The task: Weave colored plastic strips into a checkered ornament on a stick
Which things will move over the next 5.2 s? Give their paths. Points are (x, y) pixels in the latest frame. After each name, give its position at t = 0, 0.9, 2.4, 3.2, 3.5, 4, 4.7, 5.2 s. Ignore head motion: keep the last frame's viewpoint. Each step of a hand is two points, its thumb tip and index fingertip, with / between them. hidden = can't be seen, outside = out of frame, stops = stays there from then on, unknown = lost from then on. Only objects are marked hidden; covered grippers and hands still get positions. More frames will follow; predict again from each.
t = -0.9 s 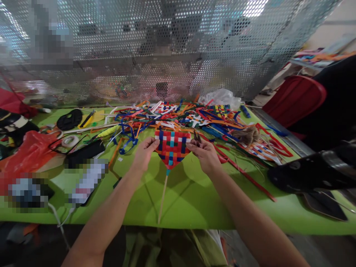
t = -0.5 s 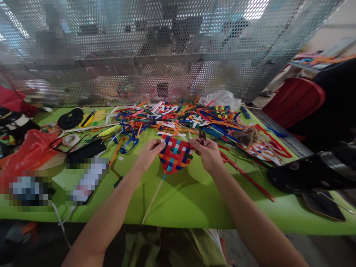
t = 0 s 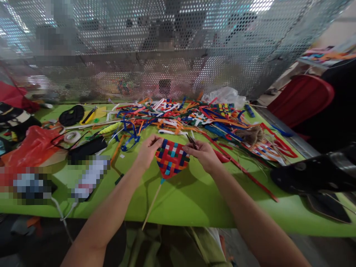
woven checkered ornament on a stick: (171, 159) (174, 156) (174, 147) (176, 145) (173, 145) (175, 146) (175, 147) (173, 143)
small dark thread snips: (192, 141) (196, 140) (196, 141) (199, 139) (197, 139) (187, 148) (181, 154) (186, 145)
left hand: (164, 138)/(162, 144) (169, 142)/(169, 142) (171, 142)/(170, 142) (179, 150)/(180, 148) (174, 148)/(174, 145) (177, 149)/(176, 148) (178, 154)/(181, 152) (175, 148)/(175, 146)
right hand: (182, 148)/(186, 149) (184, 145)/(188, 146) (184, 145)/(187, 146) (179, 148)/(183, 145) (185, 142)/(192, 145) (183, 148)/(182, 147) (185, 150)/(179, 150) (182, 147)/(183, 141)

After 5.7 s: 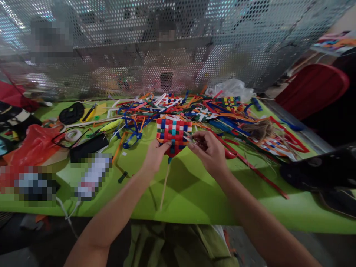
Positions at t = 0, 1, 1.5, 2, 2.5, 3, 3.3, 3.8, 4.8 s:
woven checkered ornament on a stick: (173, 137) (173, 141) (170, 138) (170, 139) (170, 139) (170, 140) (170, 140) (170, 139) (178, 142)
small dark thread snips: (193, 139) (198, 138) (189, 139) (189, 140) (189, 142) (189, 143) (190, 143) (191, 142) (203, 137)
right hand: (188, 142)/(192, 138) (189, 141)/(190, 141) (190, 143)/(191, 138) (190, 145)/(192, 138) (191, 146)/(192, 140) (191, 147)/(191, 141) (192, 147)/(191, 142) (194, 144)/(194, 141) (193, 139)/(198, 142)

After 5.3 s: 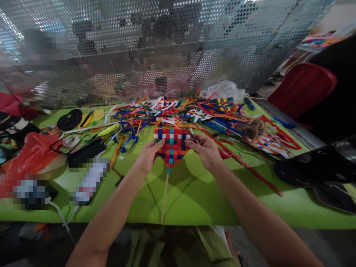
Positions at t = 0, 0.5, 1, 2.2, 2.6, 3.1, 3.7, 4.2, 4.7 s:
small dark thread snips: (194, 138) (194, 138) (191, 138) (190, 142) (191, 143) (183, 148) (182, 147) stops
left hand: (167, 139)/(168, 139) (170, 145)/(168, 141) (169, 144)/(166, 141) (166, 143)/(164, 141) (167, 140)/(166, 139) (176, 148)/(177, 149) (177, 148)/(177, 149) (175, 147)/(177, 149) (174, 148)/(178, 149)
right hand: (184, 141)/(189, 142) (184, 141)/(189, 143) (182, 142)/(188, 145) (181, 144)/(187, 147) (182, 143)/(191, 148) (182, 148)/(178, 144) (178, 147)/(176, 146) (179, 146)/(176, 141) (177, 146)/(176, 144)

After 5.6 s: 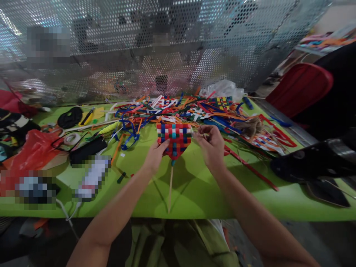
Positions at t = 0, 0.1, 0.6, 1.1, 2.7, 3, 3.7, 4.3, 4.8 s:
woven checkered ornament on a stick: (174, 140) (173, 142) (170, 144) (163, 139) (165, 143) (165, 143) (162, 143) (176, 128) (178, 132)
small dark thread snips: (201, 134) (195, 133) (191, 136) (207, 134) (298, 130) (311, 139) (202, 149) (192, 133) (196, 132)
left hand: (172, 139)/(172, 138) (170, 137)/(171, 137) (167, 136)/(169, 137) (163, 137)/(154, 128) (212, 168)/(204, 149) unknown
right hand: (192, 132)/(196, 132) (189, 133)/(193, 135) (182, 139)/(186, 143) (206, 124)/(202, 137) (283, 128)/(267, 142) (291, 139)/(277, 152) (196, 151)/(201, 156) (181, 138)/(191, 144) (186, 139)/(193, 143)

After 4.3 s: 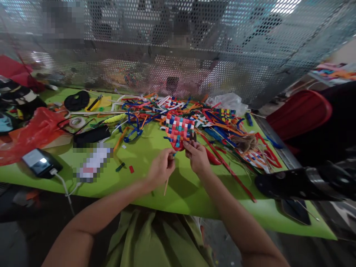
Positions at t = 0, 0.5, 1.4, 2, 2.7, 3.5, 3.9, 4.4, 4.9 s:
woven checkered ornament on a stick: (180, 132) (181, 136) (175, 136) (176, 137) (171, 143) (173, 143) (177, 136) (177, 136) (184, 135)
small dark thread snips: (193, 139) (197, 139) (188, 147) (186, 149) (183, 148) (191, 144) (194, 144) (192, 146) (198, 147)
left hand: (174, 159)/(175, 153) (170, 138)/(170, 143) (174, 143)/(174, 145) (174, 144)/(174, 146) (166, 141)/(166, 134) (163, 136)/(164, 135) (179, 151)/(179, 149) (178, 150)/(178, 149) (171, 142)/(167, 136)
right hand: (182, 142)/(190, 148) (186, 143)/(192, 148) (178, 149)/(181, 151) (175, 153)/(175, 149) (178, 150)/(179, 158) (180, 151)/(186, 154) (181, 148)/(184, 147) (179, 150)/(181, 148) (185, 146)/(185, 143)

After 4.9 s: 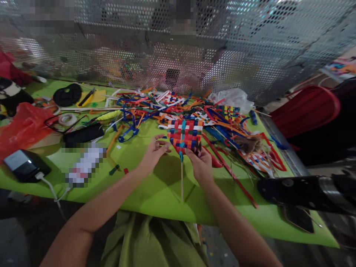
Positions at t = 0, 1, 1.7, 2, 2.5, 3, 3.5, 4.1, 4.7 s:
woven checkered ornament on a stick: (184, 136) (160, 139) (160, 139) (161, 138) (170, 149) (171, 151) (170, 152) (168, 150) (167, 150)
small dark thread snips: (199, 150) (182, 158) (181, 158) (182, 157) (180, 154) (174, 155) (177, 154) (173, 155) (172, 154)
left hand: (170, 143)/(165, 136) (153, 133)/(154, 127) (153, 137)/(153, 129) (155, 136)/(153, 130) (169, 152)/(169, 147) (173, 154)/(175, 151) (172, 153)/(174, 150) (171, 151)/(174, 149) (171, 149)/(173, 149)
right hand: (184, 148)/(184, 144) (172, 157)/(173, 161) (173, 157)/(172, 155) (173, 157)/(172, 155) (178, 154)/(178, 150) (180, 154)/(176, 153) stops

